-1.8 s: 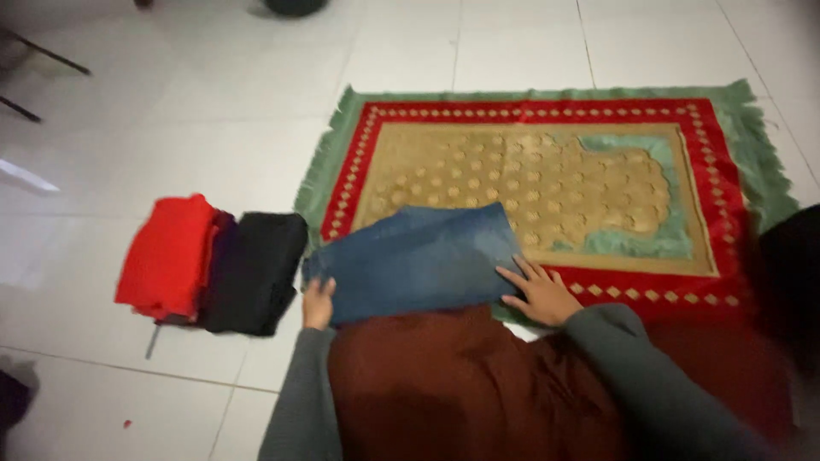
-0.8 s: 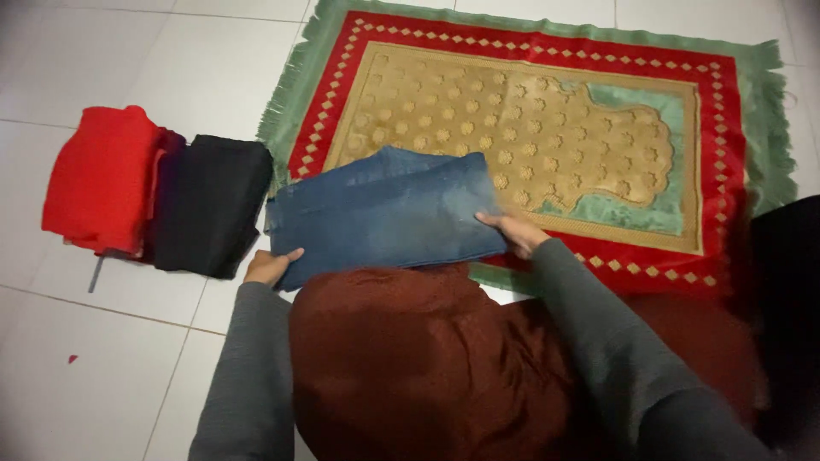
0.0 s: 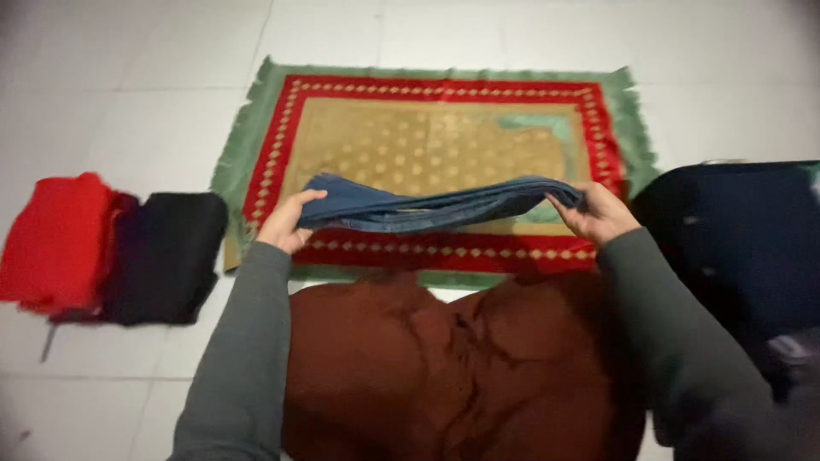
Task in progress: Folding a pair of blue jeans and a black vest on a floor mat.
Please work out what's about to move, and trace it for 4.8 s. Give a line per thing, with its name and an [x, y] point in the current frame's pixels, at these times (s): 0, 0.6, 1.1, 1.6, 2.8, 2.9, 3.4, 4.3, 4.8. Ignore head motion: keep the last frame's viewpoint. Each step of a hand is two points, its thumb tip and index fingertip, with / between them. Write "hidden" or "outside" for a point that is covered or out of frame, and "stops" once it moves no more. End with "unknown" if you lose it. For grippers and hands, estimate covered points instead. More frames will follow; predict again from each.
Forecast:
blue jeans: [438, 205] [440, 241] [438, 245] [449, 247] [450, 250] [447, 253] [449, 248] [444, 255] [446, 255]
left hand: [319, 194]/[323, 194] [359, 253]/[330, 230] [363, 238]/[344, 213] [363, 226]/[349, 219] [417, 218]/[418, 188] [418, 220]/[421, 194] [427, 221]/[423, 205] [426, 229]/[423, 218] [420, 214]/[413, 212]
right hand: [566, 185]/[555, 189] [547, 248]/[553, 223] [519, 269]/[514, 251] [534, 266]/[529, 256] [457, 215]/[473, 170] [456, 213]/[472, 165] [460, 217]/[449, 199] [440, 219]/[453, 232] [495, 219]/[501, 222]

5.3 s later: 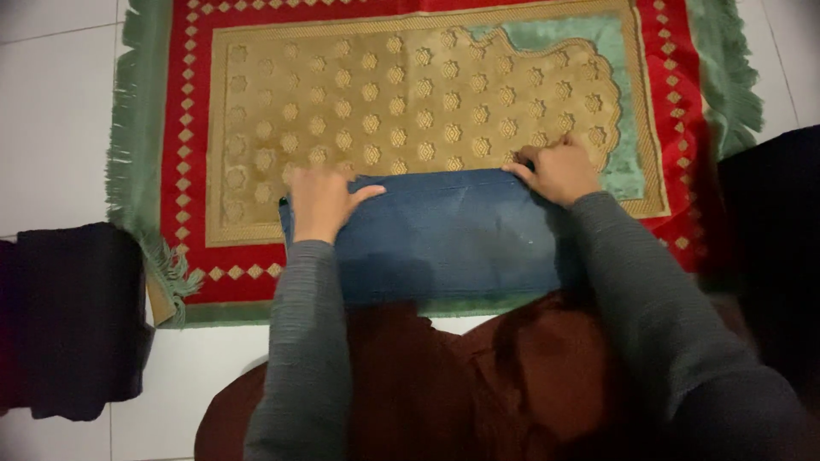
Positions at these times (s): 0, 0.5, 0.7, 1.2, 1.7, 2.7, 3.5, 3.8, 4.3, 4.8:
blue jeans: [438, 238] [425, 236] [420, 229] [420, 229] [418, 228] [431, 198] [439, 202] [435, 194] [443, 227] [448, 230]
left hand: [378, 189]/[339, 189] [313, 191]/[296, 192] [303, 193]/[282, 196] [317, 210]/[263, 215] [317, 225]/[301, 229] [376, 205]/[355, 196] [401, 261]/[396, 236] [397, 268]/[405, 262] [379, 296]/[404, 272] [391, 294]/[427, 277]
right hand: [506, 172]/[523, 165] [501, 165]/[516, 162] [498, 162]/[516, 159] [510, 152]/[533, 151] [510, 182]/[528, 170] [490, 254]/[502, 256] [485, 233]/[490, 198] [483, 235]/[470, 229] [515, 296]/[483, 264] [517, 293]/[466, 273]

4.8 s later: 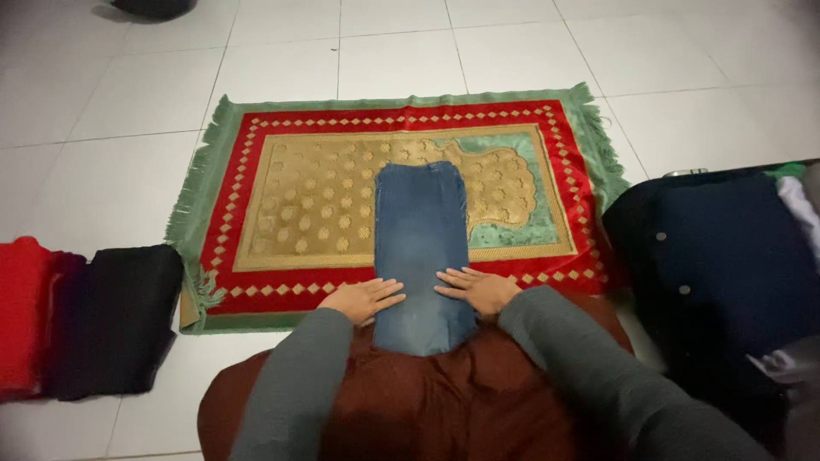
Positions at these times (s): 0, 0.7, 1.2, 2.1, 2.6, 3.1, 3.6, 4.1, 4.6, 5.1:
blue jeans: [423, 256] [422, 229] [425, 229] [429, 230] [427, 224] [439, 236] [409, 251] [432, 256] stops
left hand: [375, 311]/[405, 294] [391, 255]/[382, 269] [388, 252]/[377, 259] [391, 259]/[384, 263] [380, 257]/[378, 228] [404, 316]/[394, 248] [357, 297]/[369, 255] [374, 296]/[384, 277] [368, 286]/[372, 269] [375, 288]/[380, 273]
right hand: [477, 308]/[436, 289] [461, 244]/[459, 249] [464, 235]/[475, 246] [476, 250]/[465, 229] [475, 277]/[450, 244] [489, 276]/[470, 256] [444, 297]/[432, 273] [452, 303]/[465, 265] [462, 327]/[459, 269] [463, 303]/[461, 283]

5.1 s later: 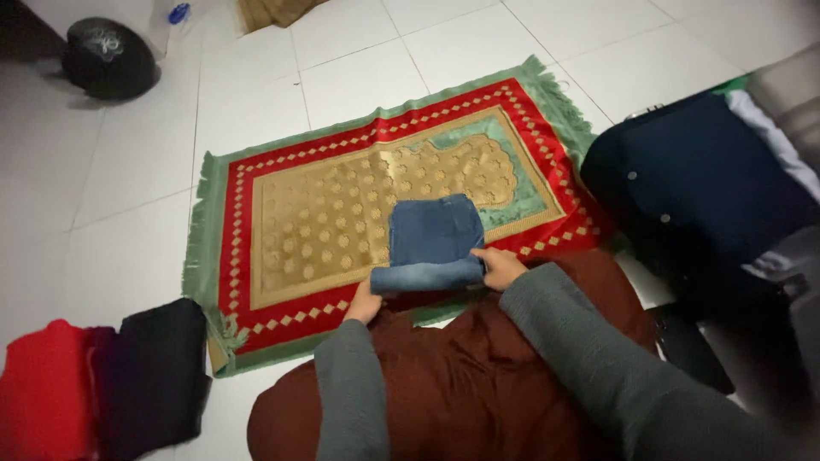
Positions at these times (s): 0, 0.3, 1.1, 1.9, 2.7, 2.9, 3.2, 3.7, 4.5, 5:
blue jeans: [433, 245] [430, 240] [417, 225] [421, 233] [421, 234] [425, 235] [419, 233] [465, 268] [543, 319] [550, 312]
left hand: [389, 288]/[391, 273] [391, 268]/[386, 262] [376, 227]/[373, 226] [380, 229]/[375, 232] [381, 230]/[383, 251] [384, 234]/[382, 255] [379, 240]/[375, 235] [415, 243]/[429, 248] [497, 291]/[482, 272] [490, 295]/[478, 247]
right hand: [475, 281]/[469, 263] [461, 264]/[465, 239] [447, 227]/[453, 225] [448, 219]/[457, 221] [453, 211]/[479, 214] [453, 213]/[474, 218] [444, 218]/[454, 225] [503, 253]/[513, 207] [600, 293]/[605, 285] [608, 284]/[607, 285]

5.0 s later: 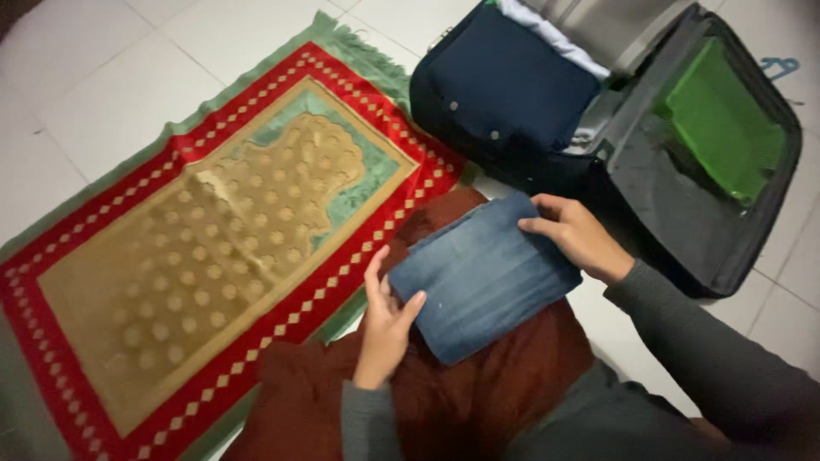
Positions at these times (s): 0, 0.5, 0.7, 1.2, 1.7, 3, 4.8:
blue jeans: [484, 278] [485, 286] [487, 285] [493, 304] [495, 337] [560, 70] [523, 73]
left hand: [422, 295]/[386, 249] [414, 280]/[404, 268] [418, 278]/[406, 273] [422, 304]/[412, 294] [419, 328]/[420, 311] [392, 334]/[411, 316] unknown
right hand: [522, 223]/[520, 221] [510, 217]/[524, 220] [510, 218]/[522, 216] [513, 232]/[521, 246] [518, 277]/[513, 263] [653, 68]/[598, 60] [479, 80]/[492, 37]

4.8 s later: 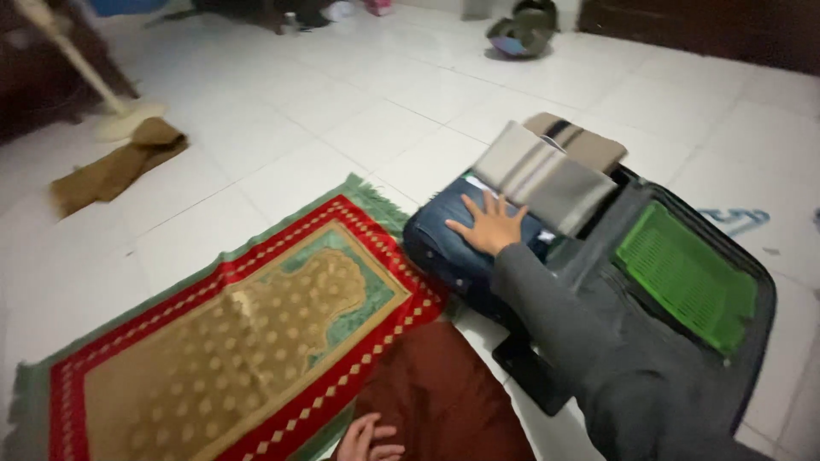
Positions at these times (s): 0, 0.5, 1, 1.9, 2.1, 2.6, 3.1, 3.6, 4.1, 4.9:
black vest: outside outside outside outside outside outside outside [113, 367] [291, 377] [288, 357]
right hand: [450, 227]/[464, 197] [350, 341]/[343, 316] [369, 337]/[366, 319] [302, 391]/[307, 401] [306, 397]/[310, 407] [320, 391]/[328, 398] [312, 399]/[313, 409] [305, 385]/[304, 395] [337, 347]/[345, 330] [359, 337]/[363, 332]

